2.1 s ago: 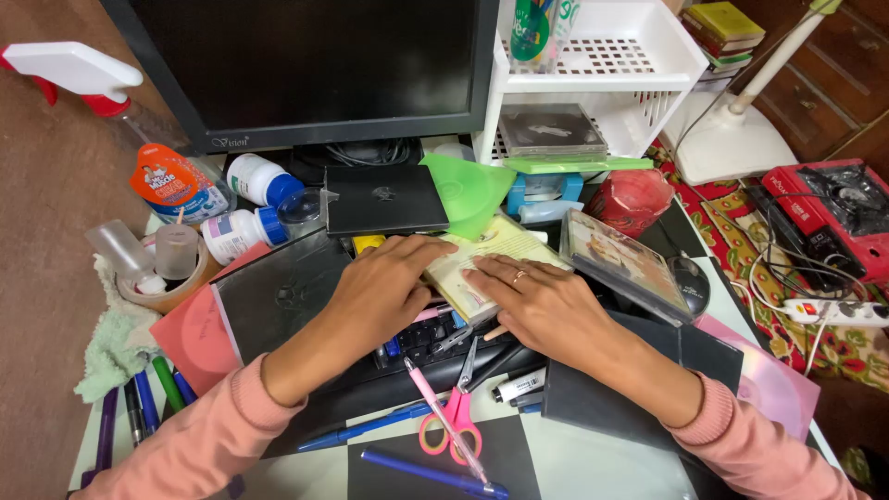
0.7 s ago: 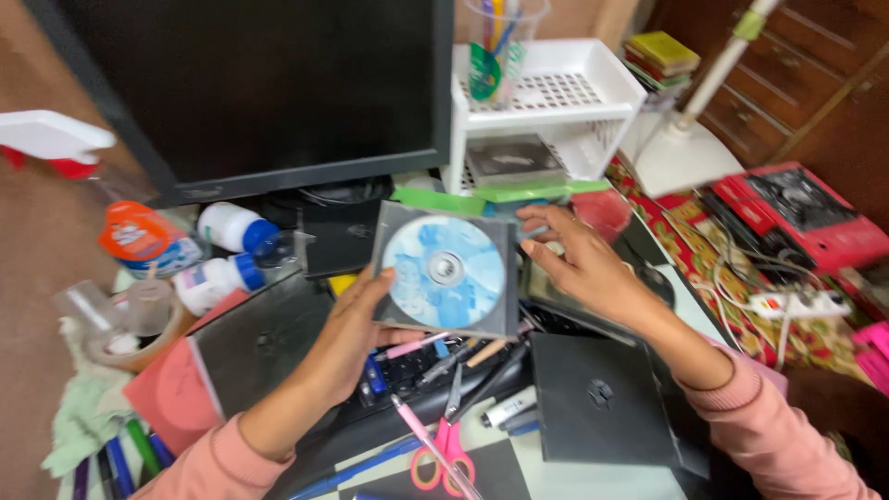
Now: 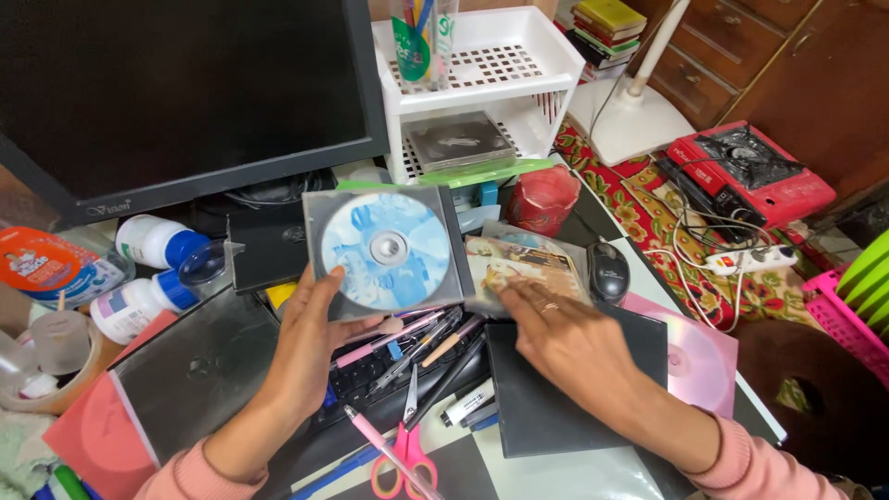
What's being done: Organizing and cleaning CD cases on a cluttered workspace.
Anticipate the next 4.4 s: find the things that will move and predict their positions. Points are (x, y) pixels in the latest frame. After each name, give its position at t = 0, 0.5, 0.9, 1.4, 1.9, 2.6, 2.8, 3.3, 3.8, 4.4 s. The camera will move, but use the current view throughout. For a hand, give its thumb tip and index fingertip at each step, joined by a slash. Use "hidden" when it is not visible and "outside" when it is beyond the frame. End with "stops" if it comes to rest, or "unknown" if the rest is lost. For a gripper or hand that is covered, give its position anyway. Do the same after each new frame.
clear CD case with light blue disc: (386, 250) (369, 241) (386, 272) (396, 314) (384, 275) hidden hidden hidden hidden hidden
black CD case with picture cover: (525, 274) (521, 252) (462, 236) (445, 272) (454, 224) (407, 302) (390, 288) (464, 263) (540, 90) outside
left hand: (335, 271)/(352, 250) (333, 276)/(340, 243) (321, 299)/(355, 293) (335, 287)/(391, 281) (353, 307)/(371, 277) (365, 311)/(368, 292) (353, 302)/(367, 285) (406, 261)/(409, 229) (469, 108)/(445, 74) (494, 48)/(463, 6)
right hand: (529, 329)/(507, 286) (566, 216)/(562, 188) (517, 197)/(501, 193) (482, 214)/(464, 212) (513, 186)/(499, 181) (453, 252)/(451, 238) (446, 287)/(436, 266) (504, 224)/(496, 195) (583, 103)/(576, 73) (582, 2)/outside

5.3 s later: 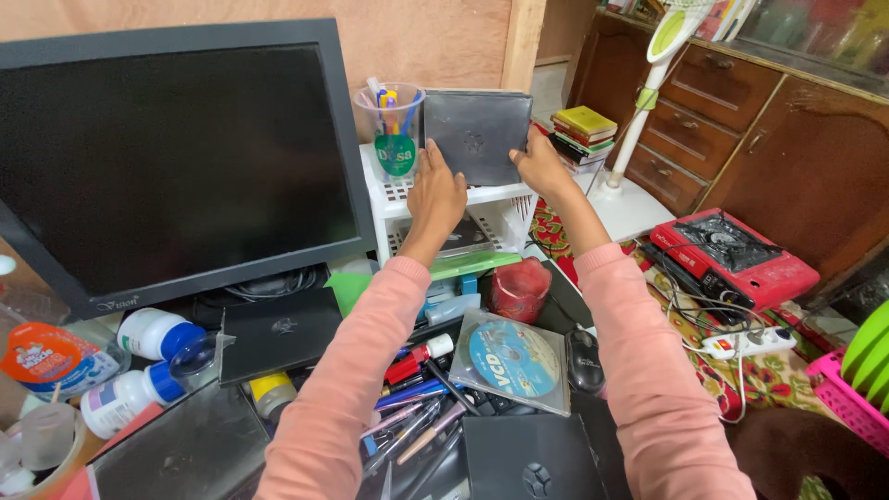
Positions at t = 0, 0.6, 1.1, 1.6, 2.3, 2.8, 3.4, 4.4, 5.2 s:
black CD case with picture cover: (475, 137) (471, 138) (467, 135) (451, 126) (466, 172) stops
clear plastic cup of pens: (392, 131) (392, 131) (392, 131) (392, 131) (386, 138) (385, 136) (393, 136) (550, 224) (538, 253)
green CD case: (475, 264) (475, 264) (475, 264) (475, 264) (475, 264) (475, 264) (475, 264) (498, 274) (465, 259)
left hand: (461, 176)/(426, 139) (461, 186)/(426, 152) (464, 188)/(433, 160) (461, 186)/(435, 167) (444, 198)/(429, 180) (443, 199)/(420, 166) (445, 204)/(427, 179) (501, 290)/(503, 273) (451, 248)/(456, 242)
right hand: (509, 151)/(512, 134) (503, 164)/(516, 139) (502, 156)/(517, 140) (487, 156)/(495, 136) (412, 135)/(394, 97) (402, 125)/(405, 110) (400, 132)/(409, 114) (570, 222)/(582, 218) (553, 254)/(563, 251)

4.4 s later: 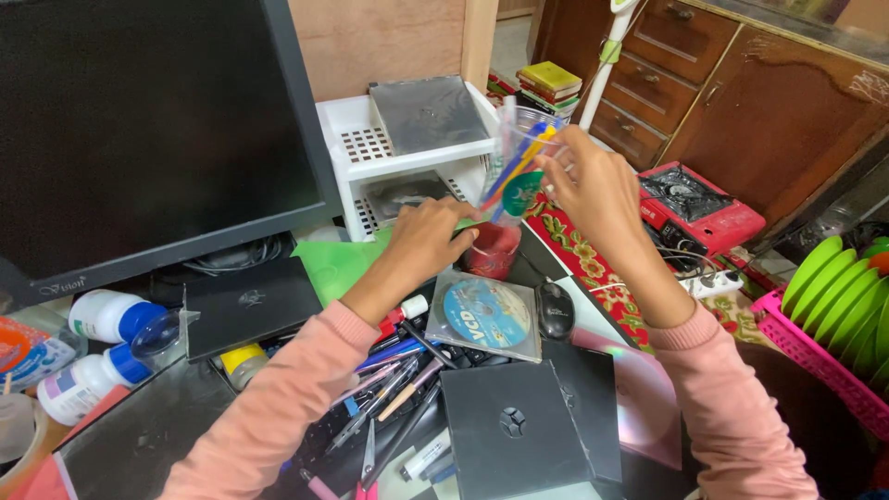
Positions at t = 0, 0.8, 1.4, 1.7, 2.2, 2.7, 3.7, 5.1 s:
black CD case with picture cover: (428, 114) (428, 114) (428, 114) (428, 114) (428, 114) (433, 103) (426, 60) (424, 53)
clear plastic cup of pens: (520, 167) (508, 198) (499, 204) (502, 214) (499, 206) stops
green CD case: (469, 222) (436, 210) (435, 207) (437, 206) (425, 207) stops
left hand: (473, 236)/(474, 219) (420, 196)/(425, 190) (412, 198)/(417, 193) (413, 197)/(417, 191) (410, 151)/(402, 126) (412, 128)/(378, 103) (391, 103)/(367, 73) (409, 104)/(380, 79)
right hand: (539, 160)/(550, 156) (523, 195)/(533, 192) (507, 229)/(511, 223) (511, 233)/(517, 232) (517, 146)/(514, 140) (478, 103)/(480, 88) (461, 75)/(473, 75) (442, 113)/(443, 103)

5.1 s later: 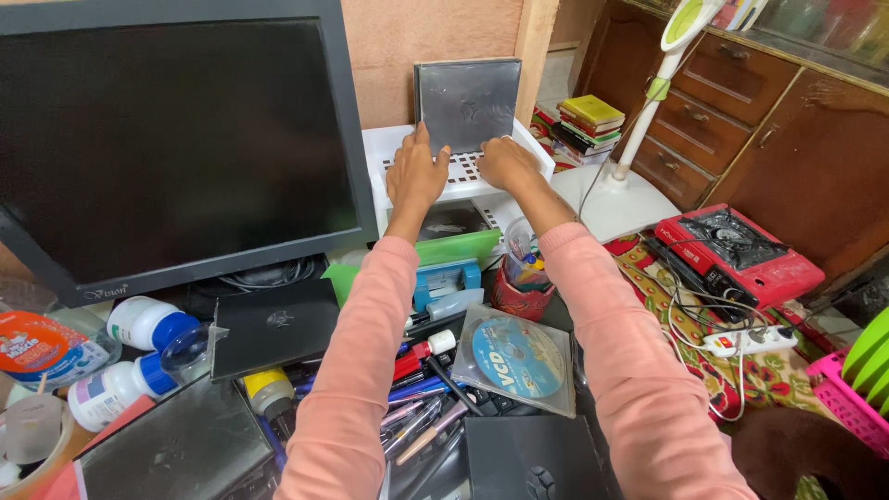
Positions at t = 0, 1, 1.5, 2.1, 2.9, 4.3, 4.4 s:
clear CD case with light blue disc: hidden (462, 116) (462, 116) (463, 148) (463, 119) hidden hidden
black CD case with picture cover: (467, 106) (457, 175) (458, 176) (456, 160) hidden hidden hidden
green CD case: (453, 250) (453, 250) (453, 250) (453, 251) (448, 170) (474, 118) (472, 120)
left hand: (447, 151)/(418, 124) (442, 203)/(442, 174) (422, 209)/(427, 194) (413, 255)/(417, 252) (409, 160)/(398, 144) (431, 146)/(418, 124) (431, 146)/(422, 127)
right hand: (480, 160)/(481, 150) (475, 207)/(468, 179) (491, 198)/(480, 178) (491, 162)/(499, 135) (519, 137)/(509, 128) (509, 132)/(524, 129) (504, 136)/(520, 130)

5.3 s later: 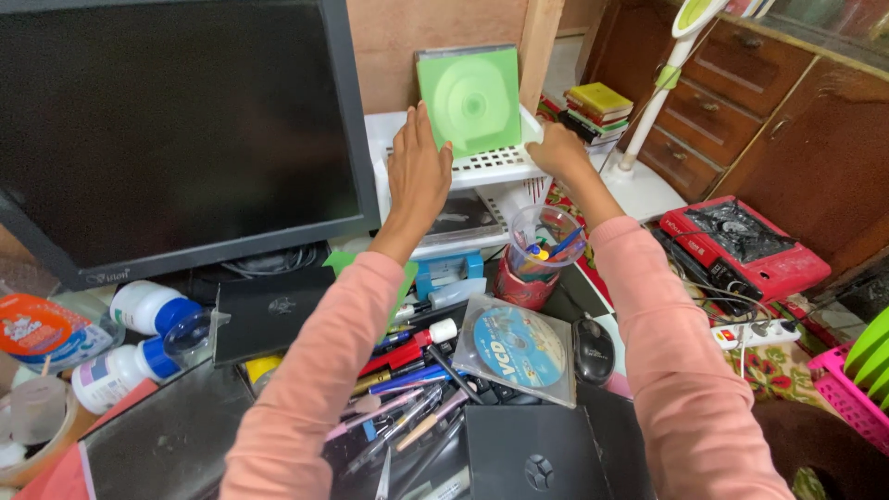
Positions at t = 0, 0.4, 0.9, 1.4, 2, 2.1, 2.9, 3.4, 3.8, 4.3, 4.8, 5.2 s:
green CD case: (471, 101) (471, 105) (479, 138) (480, 130) (470, 130) (468, 129) (485, 89) (432, 285) (387, 359) (374, 388) (381, 423) (354, 415)
left hand: (447, 146)/(418, 104) (459, 211)/(460, 167) (451, 207)/(450, 177) (460, 165)/(436, 175) (447, 143)/(419, 140) (444, 141)/(419, 143) (449, 107)/(428, 93) (382, 295)/(368, 272) (343, 371)/(313, 339) (326, 369)/(298, 313) (356, 398)/(338, 361) outside/(396, 373)
right hand: (526, 149)/(537, 134) (529, 144)/(542, 140) (526, 146)/(547, 142) (503, 156)/(539, 119) (495, 155)/(512, 123) (495, 154)/(513, 121) (514, 132)/(525, 107) (488, 299)/(481, 255) (432, 378)/(439, 346) (420, 389)/(424, 335) (430, 400)/(432, 337) (412, 375)/(415, 324)

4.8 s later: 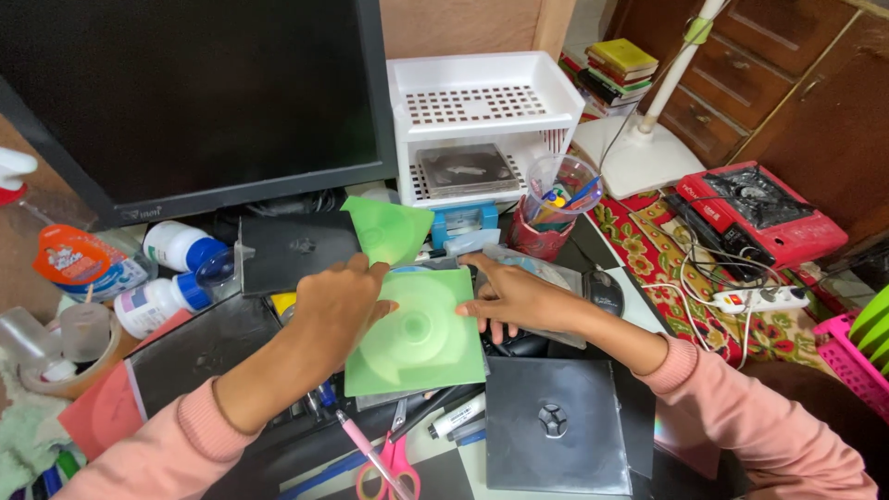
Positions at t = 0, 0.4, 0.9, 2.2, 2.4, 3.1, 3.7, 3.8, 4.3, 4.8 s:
clear CD case with light blue disc: hidden hidden (429, 314) (467, 348) stops
green CD case: (415, 331) (392, 323) (351, 315) (393, 356) stops
white two-tier plastic rack: (479, 128) (479, 128) (479, 128) (479, 128) (479, 128) (488, 128) (519, 102) (533, 92) outside outside
left hand: (393, 310)/(377, 278) (428, 404)/(430, 290) (377, 397)/(402, 291) (426, 333)/(434, 266) (437, 319)/(441, 255) (454, 177)/(416, 138) (482, 152)/(439, 106) (490, 142)/(445, 96) (513, 63)/outside (552, 54)/outside
right hand: (460, 313)/(461, 263) (443, 294)/(445, 253) (483, 233)/(472, 225) (603, 111)/(599, 111) (597, 104)/(608, 97) (571, 92)/(579, 103) (614, 72)/(622, 73) (628, 60)/(636, 61) outside outside

